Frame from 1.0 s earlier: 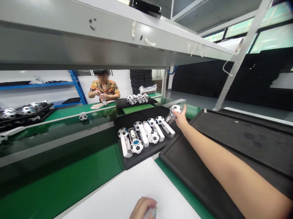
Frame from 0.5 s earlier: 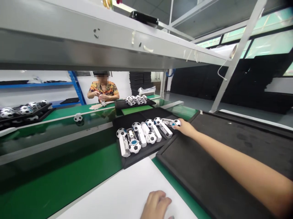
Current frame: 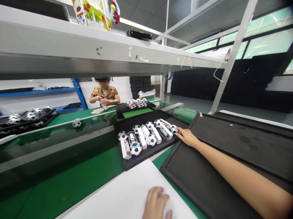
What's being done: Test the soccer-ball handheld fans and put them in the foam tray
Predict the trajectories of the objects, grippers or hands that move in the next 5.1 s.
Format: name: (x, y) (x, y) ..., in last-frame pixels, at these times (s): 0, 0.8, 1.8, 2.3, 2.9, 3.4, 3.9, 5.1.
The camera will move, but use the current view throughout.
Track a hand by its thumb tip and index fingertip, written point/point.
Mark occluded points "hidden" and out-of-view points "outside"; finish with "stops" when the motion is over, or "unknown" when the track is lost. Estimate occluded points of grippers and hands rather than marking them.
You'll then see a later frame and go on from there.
soccer-ball handheld fan: (169, 127) (168, 127) (168, 127) (168, 127) (162, 122) (153, 117) (153, 121) (153, 121)
bunch of soccer-ball fans: (139, 138) (136, 137) (129, 125) (130, 125) stops
soccer-ball handheld fan: (163, 129) (163, 129) (163, 129) (163, 129) (156, 124) (149, 118) (147, 121) (147, 121)
soccer-ball handheld fan: hidden hidden hidden hidden hidden outside outside (89, 214)
left hand: (164, 206)/(167, 198) (135, 152)/(138, 141) (127, 152)/(127, 146) (133, 153)/(134, 145) (133, 153)/(133, 147) (130, 140)/(128, 141) (41, 186)/(31, 180) outside/(87, 207)
right hand: (176, 133)/(175, 129) (146, 149)/(141, 138) (135, 127)/(136, 119) unknown

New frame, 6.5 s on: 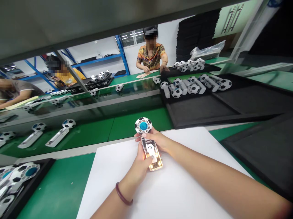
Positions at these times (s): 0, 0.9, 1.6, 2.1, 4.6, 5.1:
soccer-ball handheld fan: (149, 144) (149, 145) (148, 146) (149, 145) (274, 76) (231, 72)
left hand: (156, 154)/(148, 138) (157, 154)/(148, 140) (154, 151)/(147, 139) (155, 155)/(147, 139) (222, 165)/(221, 142) unknown
right hand: (142, 135)/(141, 128) (141, 136)/(141, 128) (141, 137)/(140, 128) (141, 136)/(140, 129) (257, 98)/(252, 101) (228, 81)/(230, 80)

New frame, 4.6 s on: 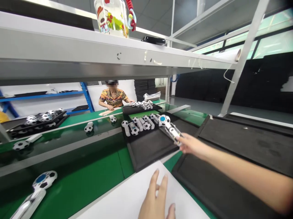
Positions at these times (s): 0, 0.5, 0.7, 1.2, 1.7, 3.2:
soccer-ball handheld fan: (170, 130) (162, 118) (163, 121) stops
soccer-ball handheld fan: (35, 196) (35, 196) (35, 196) (49, 205) outside outside
right hand: (175, 137)/(175, 138) (165, 121)/(166, 120) (167, 122)/(172, 117) (107, 159)/(104, 148) (88, 196)/(76, 194) (86, 200)/(84, 182)

